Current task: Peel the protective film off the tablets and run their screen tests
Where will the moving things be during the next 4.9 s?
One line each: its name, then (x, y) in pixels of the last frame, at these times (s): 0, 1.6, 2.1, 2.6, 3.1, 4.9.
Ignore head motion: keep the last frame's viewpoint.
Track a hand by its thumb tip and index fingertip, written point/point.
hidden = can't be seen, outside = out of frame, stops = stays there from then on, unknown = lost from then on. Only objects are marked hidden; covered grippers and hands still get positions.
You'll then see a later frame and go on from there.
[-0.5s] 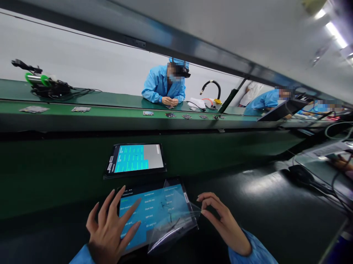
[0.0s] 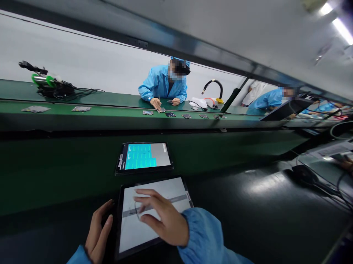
clear protective film: (154, 213) (161, 215) (161, 215) (162, 216) (162, 214) hidden
left hand: (110, 214)/(110, 202) (127, 203)/(125, 206) stops
right hand: (145, 214)/(142, 208) (215, 216)/(211, 218) (207, 211)/(204, 217) (200, 210)/(199, 219) (212, 207)/(212, 215) unknown

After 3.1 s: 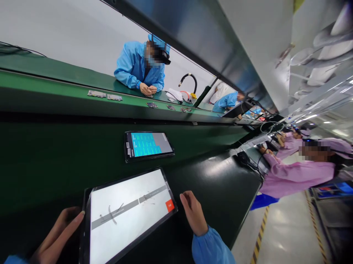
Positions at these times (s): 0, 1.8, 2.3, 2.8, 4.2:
clear protective film: (132, 210) hidden hidden (128, 220) (131, 212)

